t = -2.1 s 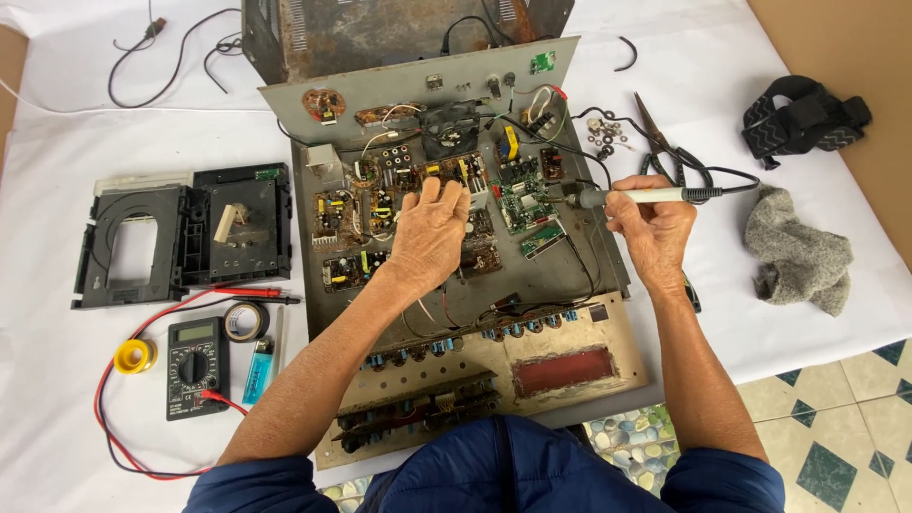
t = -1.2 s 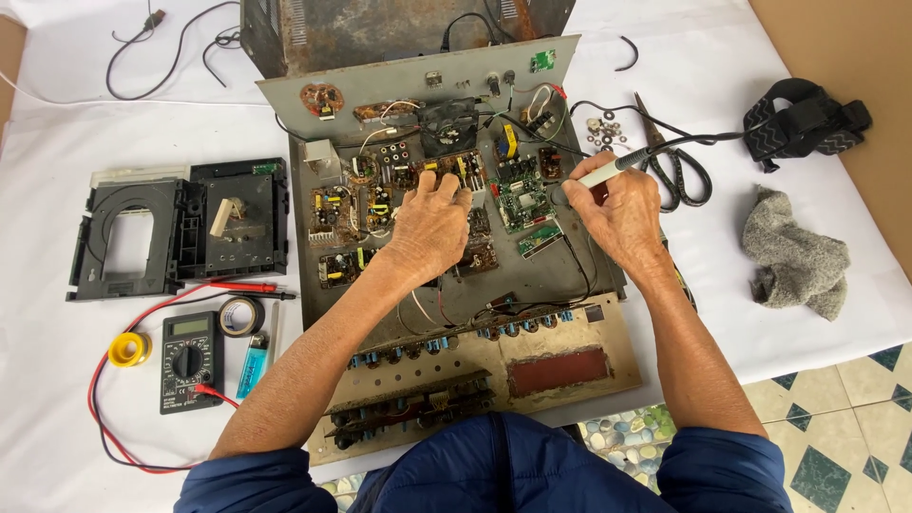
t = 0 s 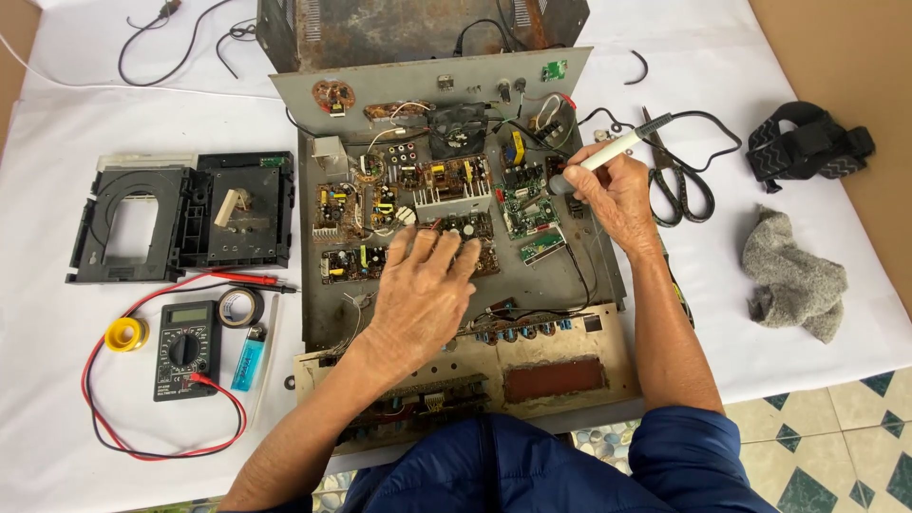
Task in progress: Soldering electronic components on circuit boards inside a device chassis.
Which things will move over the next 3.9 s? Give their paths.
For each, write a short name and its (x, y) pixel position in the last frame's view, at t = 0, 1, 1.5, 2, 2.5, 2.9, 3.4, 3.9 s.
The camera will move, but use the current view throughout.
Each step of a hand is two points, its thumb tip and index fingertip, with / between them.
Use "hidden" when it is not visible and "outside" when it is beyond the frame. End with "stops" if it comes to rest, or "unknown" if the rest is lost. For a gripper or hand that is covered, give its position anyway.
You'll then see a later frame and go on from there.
white-handled soldering iron: (597, 160) (607, 168) (602, 176) (605, 177) (607, 183) stops
left hand: (469, 287)/(471, 251) (426, 325)/(420, 277) (473, 276)/(487, 230) (485, 245)/(498, 211) (493, 248)/(497, 218) (496, 246)/(497, 218) (499, 247)/(500, 218) (500, 248)/(506, 213)
right hand: (566, 167)/(571, 163) (576, 167)/(578, 170) (572, 175)/(574, 175) (574, 177)/(577, 175) (576, 181)/(581, 179) stops

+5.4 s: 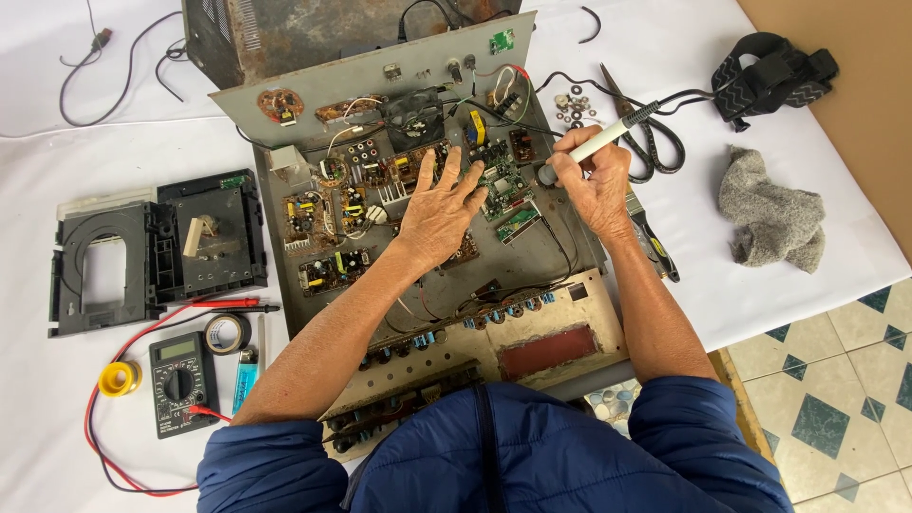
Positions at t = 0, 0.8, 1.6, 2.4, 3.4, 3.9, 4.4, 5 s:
white-handled soldering iron: (587, 148) (573, 148) (568, 148) (574, 145) (574, 145) (570, 148) (572, 149) (586, 139)
left hand: (460, 219)/(481, 194) (460, 220)/(482, 195) (459, 222)/(481, 197) (460, 221)/(483, 196) (462, 220)/(483, 197) (478, 253)/(502, 226) (501, 335)/(507, 290) (501, 331)/(507, 293)
right hand: (552, 153)/(555, 150) (537, 162)/(542, 152) (530, 174)/(536, 159) (538, 164)/(546, 153) (535, 166)/(546, 154) (534, 167)/(545, 155) (530, 171)/(545, 159) (549, 158)/(559, 155)

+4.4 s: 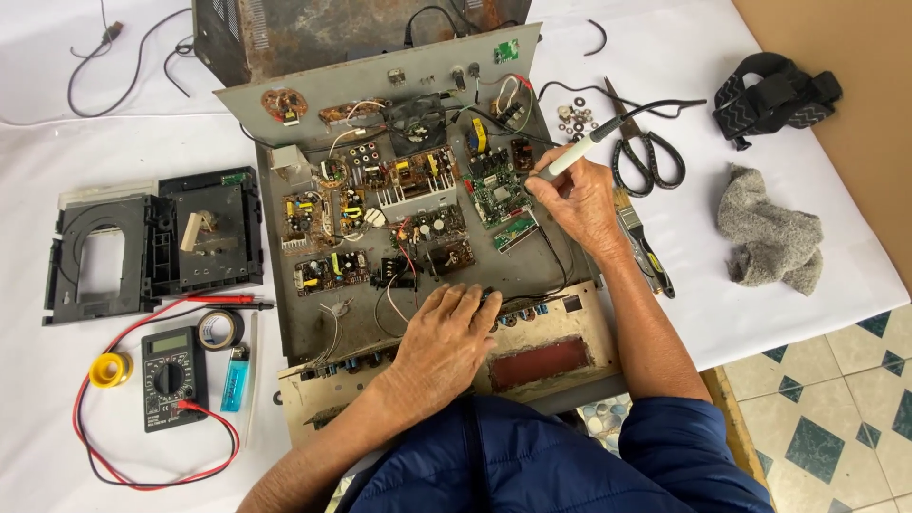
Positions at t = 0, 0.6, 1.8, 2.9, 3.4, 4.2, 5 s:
right hand: (525, 178)/(540, 167) (545, 167)/(555, 163) (545, 167)/(555, 162) (541, 169)/(551, 168) (540, 168)/(550, 163) (532, 175)/(543, 167) (531, 175)/(543, 168)

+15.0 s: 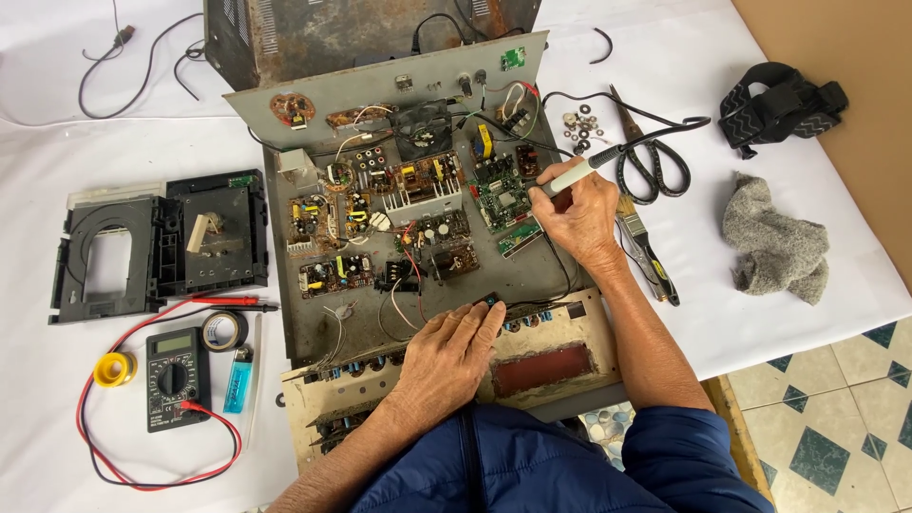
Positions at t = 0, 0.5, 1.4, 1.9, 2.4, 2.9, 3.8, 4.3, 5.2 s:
white-handled soldering iron: (566, 180) (571, 174) (575, 174) (575, 179) (573, 178) (572, 178) (572, 181) (574, 180) (593, 166)

